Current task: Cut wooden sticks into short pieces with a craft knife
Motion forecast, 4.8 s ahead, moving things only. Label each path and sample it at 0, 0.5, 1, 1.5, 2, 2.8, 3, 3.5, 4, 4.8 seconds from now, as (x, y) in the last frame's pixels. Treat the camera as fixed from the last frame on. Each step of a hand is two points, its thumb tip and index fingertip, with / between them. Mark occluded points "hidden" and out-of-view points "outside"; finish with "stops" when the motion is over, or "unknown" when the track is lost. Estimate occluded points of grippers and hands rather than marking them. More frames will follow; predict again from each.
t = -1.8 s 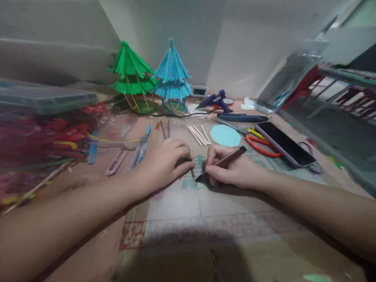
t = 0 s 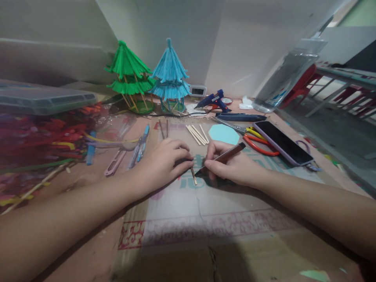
right hand: (202, 166)/(210, 163) (203, 171)/(210, 167) (200, 176)/(210, 170) (201, 171)/(210, 166) (201, 167)/(208, 164) (201, 174)/(210, 170) (200, 167)/(208, 164) (202, 170)/(210, 167) (201, 177)/(210, 170) (203, 167)/(210, 163)

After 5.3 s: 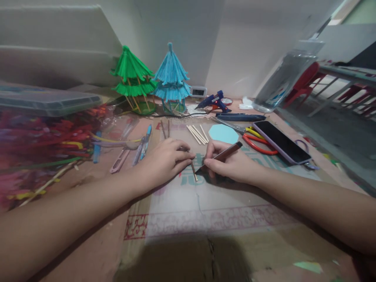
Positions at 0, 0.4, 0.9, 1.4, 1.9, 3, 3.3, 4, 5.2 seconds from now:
brown marker pen: (220, 157) (221, 161) (220, 155) (220, 152) (210, 207) outside (229, 165) (217, 153) (214, 156)
brown-colored wooden stick: (193, 170) (193, 170) (193, 169) (182, 171) (188, 168) stops
left hand: (191, 162)/(195, 159) (191, 161)/(194, 158) (187, 164)/(196, 157) (189, 161)/(196, 156) (190, 157)/(194, 150) (189, 157)/(192, 150) (190, 156)/(193, 152) (192, 158)/(187, 155) (191, 159)/(187, 155)
right hand: (203, 165)/(210, 162) (203, 170)/(211, 167) (202, 161)/(210, 159) (203, 155)/(210, 155) (202, 230)/(198, 220) outside (203, 175)/(206, 174) (195, 159)/(205, 158) (195, 164)/(202, 162)

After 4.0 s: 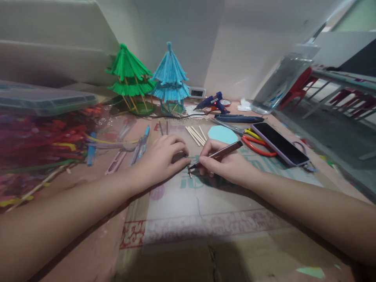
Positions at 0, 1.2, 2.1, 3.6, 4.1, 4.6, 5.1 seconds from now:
right hand: (195, 161)/(204, 160) (195, 166)/(202, 165) stops

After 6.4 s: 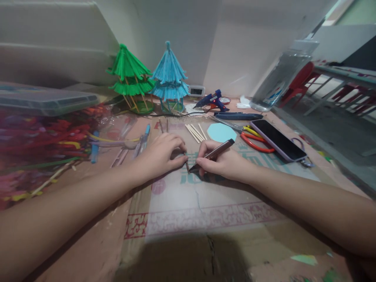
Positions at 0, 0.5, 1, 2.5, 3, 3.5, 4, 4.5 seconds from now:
brown marker pen: (213, 154) (220, 145) (227, 135) (215, 153) (234, 139) (221, 154) (223, 140) (242, 134)
brown-colored wooden stick: (187, 164) (187, 162) (188, 158) (200, 163) (195, 154) (192, 154) (169, 128) hidden
left hand: (186, 158)/(184, 154) (186, 155)/(186, 143) (190, 172)/(190, 142) (200, 182)/(205, 139) (197, 177)/(197, 129) (195, 175)/(197, 131) (173, 139)/(171, 118) (183, 134)/(179, 113)
right hand: (193, 165)/(201, 162) (200, 149)/(208, 152) (209, 131)/(215, 139) (195, 167)/(206, 154) (222, 129)/(205, 136) (200, 159)/(207, 159) (205, 137)/(208, 142) (224, 125)/(224, 133)

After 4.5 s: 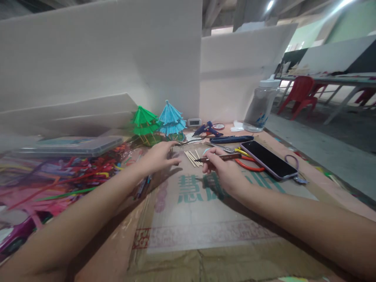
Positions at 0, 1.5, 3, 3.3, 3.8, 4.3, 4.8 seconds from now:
brown marker pen: (219, 158) (219, 157) (211, 157) (203, 165) (201, 161) (201, 163) (202, 166)
plain wooden stick: hidden (188, 178) (198, 182) (191, 185) stops
left hand: (181, 160)/(178, 144) (196, 191)/(193, 161) (182, 190)/(188, 186) (182, 193)/(192, 187) (183, 194)/(192, 191) stops
right hand: (204, 153)/(206, 158) (206, 153)/(207, 158) (198, 159)/(195, 159) (192, 167)/(191, 165) (189, 164)/(192, 163) (189, 166)/(195, 166) (190, 172)/(196, 171)

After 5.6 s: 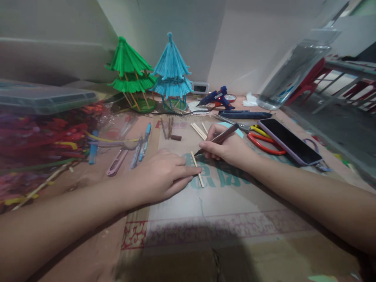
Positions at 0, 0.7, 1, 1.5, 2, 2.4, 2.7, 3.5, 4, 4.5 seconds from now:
brown marker pen: (217, 139) (216, 139) (215, 139) (216, 138) (216, 140) (217, 143) (217, 143) (218, 142) (219, 145) (221, 157)
left hand: (191, 177)/(200, 174) (190, 177)/(199, 174) (190, 178)/(200, 174) (191, 177)/(201, 174) (190, 178)/(200, 174) (190, 178)/(199, 174) (189, 169)/(194, 153) (190, 170)/(198, 157) stops
right hand: (195, 146)/(209, 142) (199, 144)/(204, 145) (199, 143)/(204, 146) (200, 142)/(205, 145) (200, 146)/(206, 147) (203, 153)/(208, 153) (203, 153)/(208, 153) (202, 150)/(208, 152) (204, 155)/(210, 155) (206, 168)/(213, 165)

